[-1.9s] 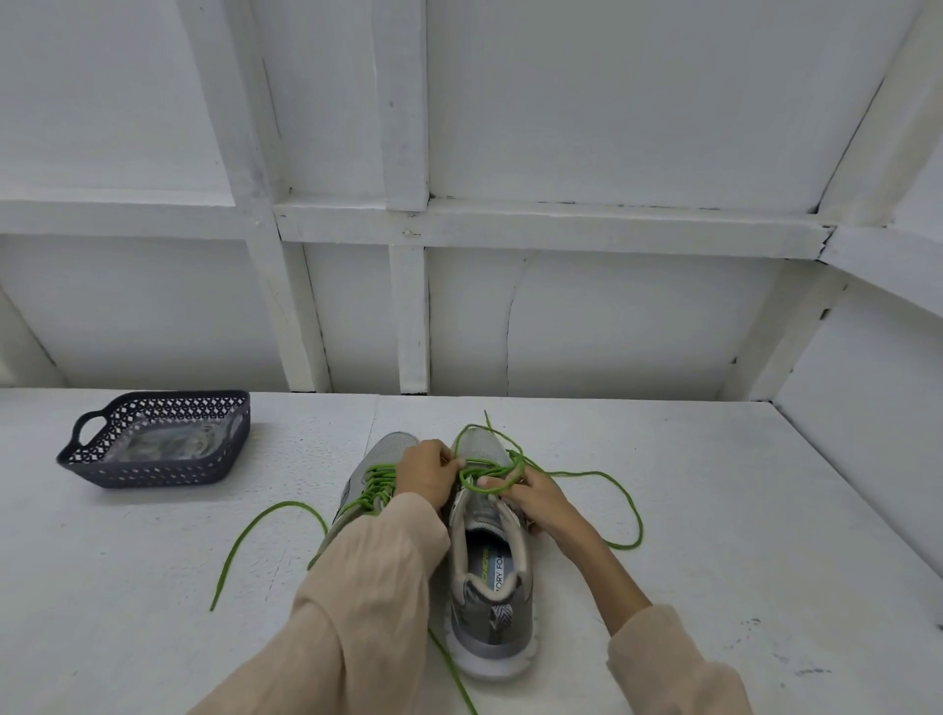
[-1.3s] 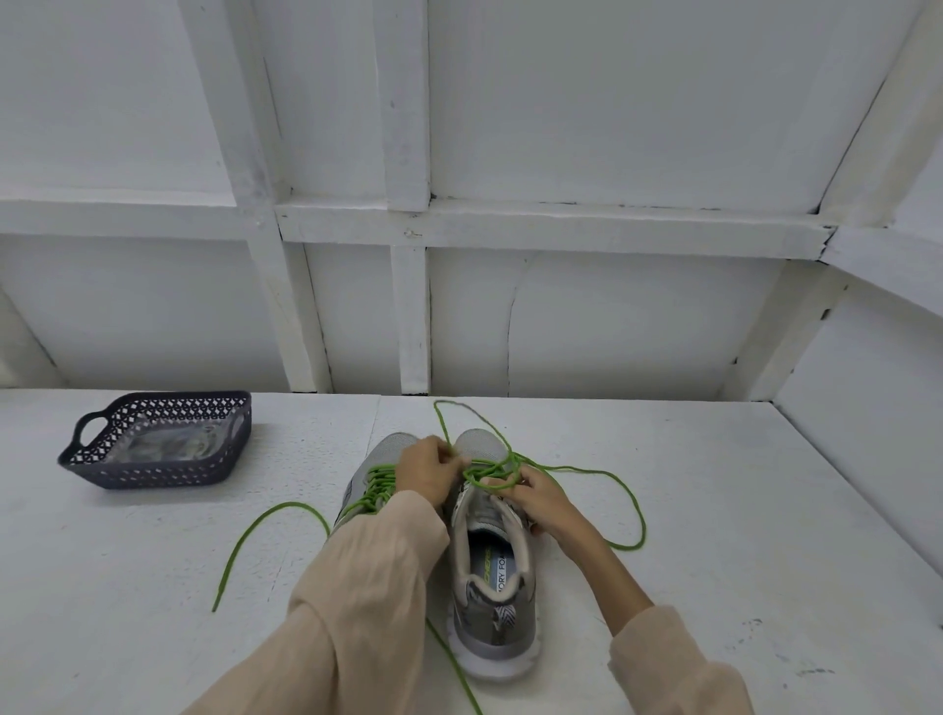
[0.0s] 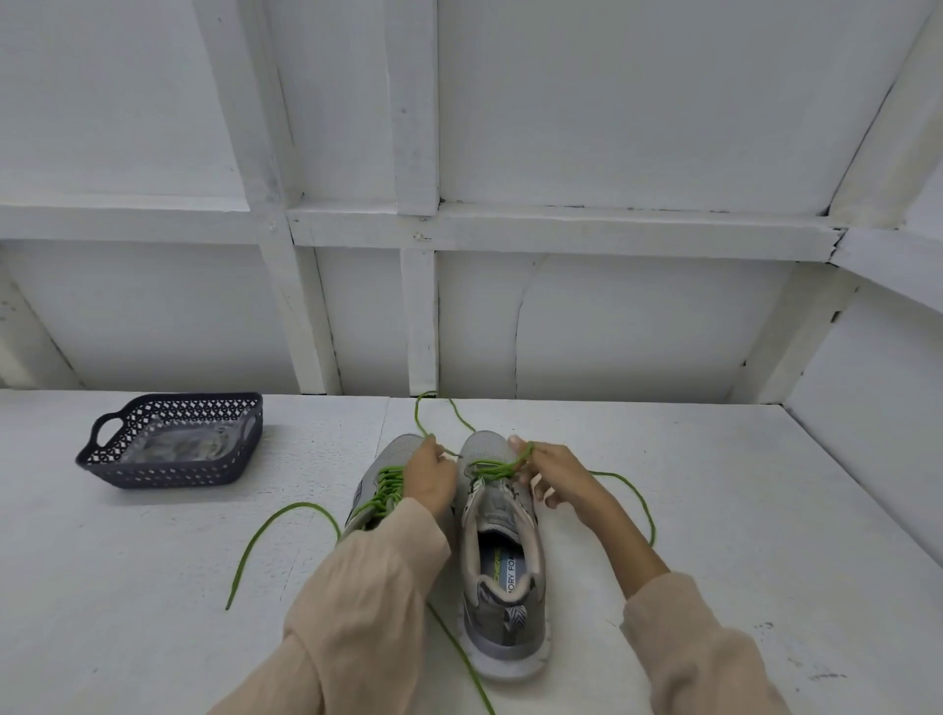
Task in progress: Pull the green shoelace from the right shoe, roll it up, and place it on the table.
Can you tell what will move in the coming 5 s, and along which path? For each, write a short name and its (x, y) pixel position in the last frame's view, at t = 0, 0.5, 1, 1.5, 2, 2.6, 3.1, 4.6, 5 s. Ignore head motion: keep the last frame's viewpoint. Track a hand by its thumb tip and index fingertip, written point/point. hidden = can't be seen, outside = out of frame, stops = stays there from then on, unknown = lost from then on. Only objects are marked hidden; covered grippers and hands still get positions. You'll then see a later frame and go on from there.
green shoelace: (498, 469) (505, 474) (502, 466) (500, 461) (501, 447) (507, 456) (508, 460) (514, 451) (514, 451)
left hand: (445, 464)/(435, 444) (499, 495)/(479, 468) (484, 498)/(483, 473) (475, 514)/(472, 470) stops
right hand: (510, 434)/(512, 466) (528, 488)/(524, 485) (520, 467)/(506, 460) (509, 461)/(515, 463) (517, 448)/(517, 451) (507, 462)/(520, 462) (509, 463)/(520, 461) (531, 440)/(532, 443) (537, 437)/(537, 447)

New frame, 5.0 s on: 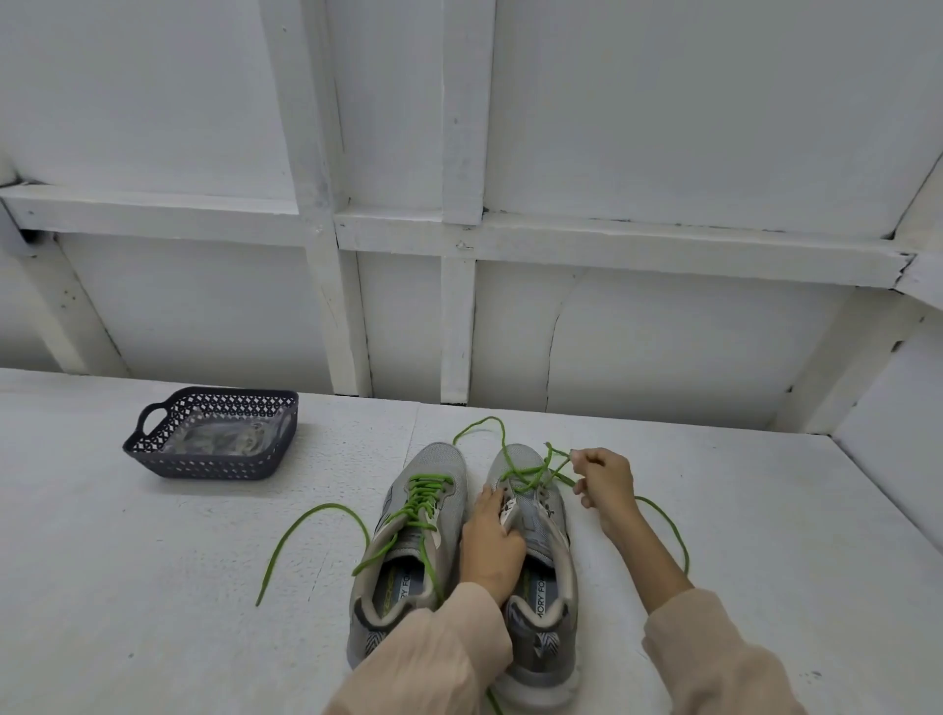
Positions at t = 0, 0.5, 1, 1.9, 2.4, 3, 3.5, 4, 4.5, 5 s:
green shoelace: (547, 467) (547, 470) (551, 468) (570, 469) (595, 468) (587, 456) (573, 462) (552, 469) stops
left hand: (504, 533)/(500, 484) (504, 533)/(501, 483) (504, 536)/(503, 486) (505, 534)/(502, 484) (504, 536)/(503, 484) (502, 475)/(500, 471) (500, 466)/(487, 468) (499, 446)/(486, 450) (495, 438)/(490, 447) (514, 455)/(493, 460)
right hand: (570, 455)/(570, 465) (538, 466)/(558, 490) (553, 462)/(561, 475) (551, 462)/(563, 485) (622, 450)/(612, 463) (510, 490)/(544, 497) (516, 496)/(541, 502) stops

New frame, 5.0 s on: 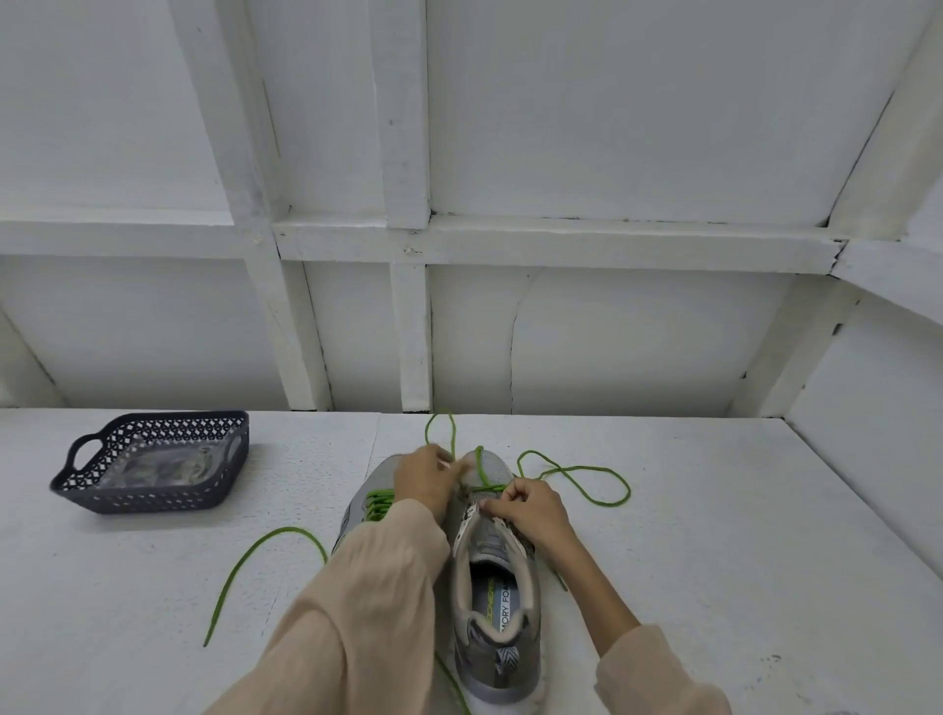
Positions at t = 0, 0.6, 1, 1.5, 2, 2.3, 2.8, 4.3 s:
green shoelace: (516, 472) (508, 474) (486, 469) (466, 442) (473, 457) (477, 460) (475, 442) (485, 482)
left hand: (475, 461)/(455, 468) (448, 443)/(446, 450) (413, 382)/(413, 383) (446, 427)/(443, 420) (442, 441)/(439, 450) (461, 456)/(454, 461) (458, 390)/(458, 399) (506, 430)/(545, 450)
right hand: (479, 503)/(504, 509) (480, 503)/(504, 509) (479, 503)/(506, 508) (460, 454)/(459, 455) (486, 501)/(487, 488) (485, 501)/(491, 484) (458, 463)/(457, 462) (532, 409)/(517, 409)

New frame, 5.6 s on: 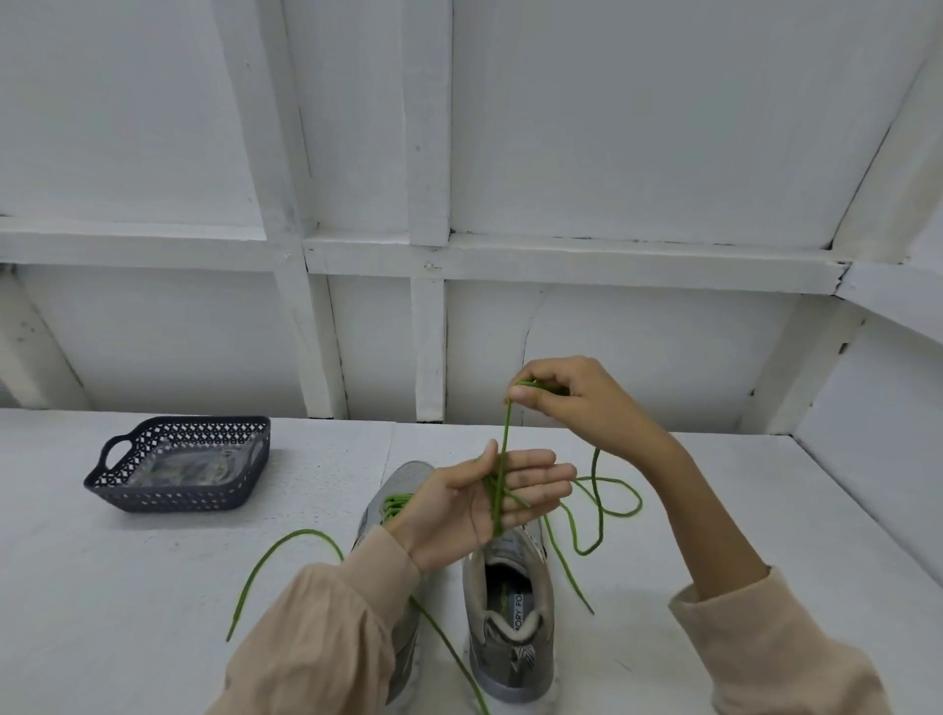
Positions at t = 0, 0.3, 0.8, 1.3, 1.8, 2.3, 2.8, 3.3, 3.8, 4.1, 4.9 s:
green shoelace: (501, 484) (509, 486) (471, 456) (500, 504) (481, 477) (488, 473) (496, 493) (466, 437) (493, 470) (464, 433) (469, 445)
left hand: (509, 444)/(566, 462) (545, 488)/(583, 477) (484, 466)/(532, 417) (493, 415)/(579, 514) (470, 397)/(549, 461) (461, 381)/(569, 455) (489, 419)/(561, 490) (435, 364)/(528, 406) (476, 387)/(558, 473) (443, 368)/(521, 407) (454, 375)/(530, 429)
right hand: (505, 388)/(505, 401) (486, 410)/(485, 418) (469, 547)/(492, 576) (494, 450)/(504, 461) (489, 516)/(513, 536) (506, 481)/(505, 495) (501, 454)/(507, 466) (481, 548)/(474, 551) (501, 452)/(494, 456) (488, 521)/(473, 523) (487, 513)/(476, 518)

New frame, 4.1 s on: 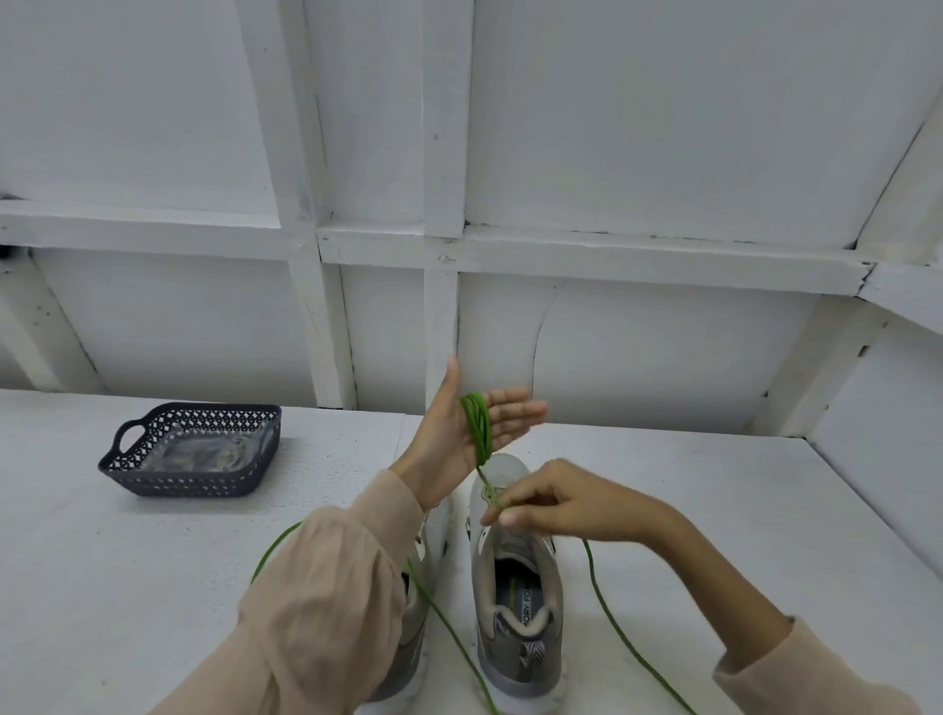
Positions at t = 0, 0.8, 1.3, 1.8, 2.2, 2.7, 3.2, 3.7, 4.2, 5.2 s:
green shoelace: (477, 427) (483, 440) (505, 472) (517, 493) (508, 497) (513, 487) (500, 501) (480, 495) (481, 508) (472, 514)
left hand: (458, 361)/(535, 402) (469, 368)/(545, 424) (521, 409)/(543, 476) (550, 443)/(555, 480) (545, 441)/(566, 479) (555, 440)/(574, 482) (548, 456)/(540, 507) (525, 450)/(517, 501) (523, 464)/(521, 516) (479, 440)/(499, 554)
right hand: (500, 516)/(485, 518) (500, 508)/(489, 513) (506, 433)/(497, 445) (505, 493)/(498, 510) (545, 480)/(512, 492) (549, 486)/(529, 506) (530, 535)/(547, 507) (512, 511)/(520, 496) (504, 507)/(523, 498) (506, 493)/(481, 517)

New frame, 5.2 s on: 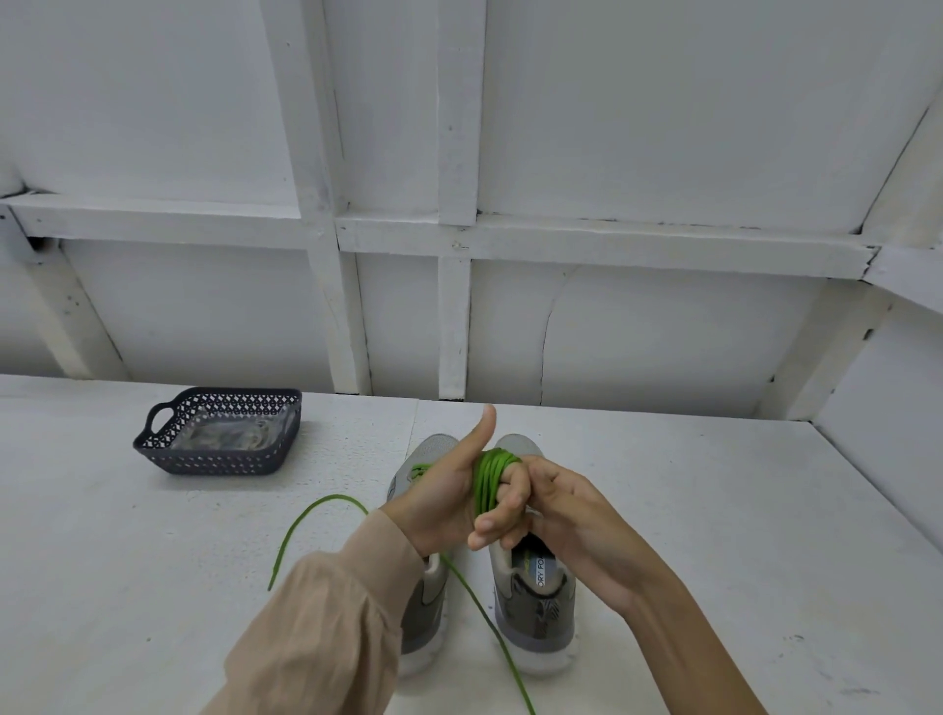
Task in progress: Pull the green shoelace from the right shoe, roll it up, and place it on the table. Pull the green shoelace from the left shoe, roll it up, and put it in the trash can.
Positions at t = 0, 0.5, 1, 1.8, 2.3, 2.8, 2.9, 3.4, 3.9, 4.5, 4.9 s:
green shoelace: (492, 476) (516, 471) (538, 466) (553, 452) (600, 482) (635, 463) (641, 463) (673, 515) (651, 530) (646, 522) (646, 522)
left hand: (498, 410)/(520, 509) (525, 409)/(524, 521) (558, 421)/(541, 510) (552, 434)/(553, 483) (613, 449)/(627, 474) (637, 442)/(645, 472) (642, 442)/(648, 469) (664, 483)/(655, 505) (655, 509)/(631, 490) (396, 486)/(401, 484) (408, 513)/(400, 509)
right hand: (524, 457)/(501, 481) (539, 459)/(519, 476) (553, 455)/(550, 473) (567, 456)/(558, 467) (616, 473)/(608, 475) (641, 458)/(629, 470) (647, 456)/(634, 467) (676, 493)/(676, 504) (658, 512)/(668, 514) (429, 498)/(432, 492) (435, 492)/(439, 501)

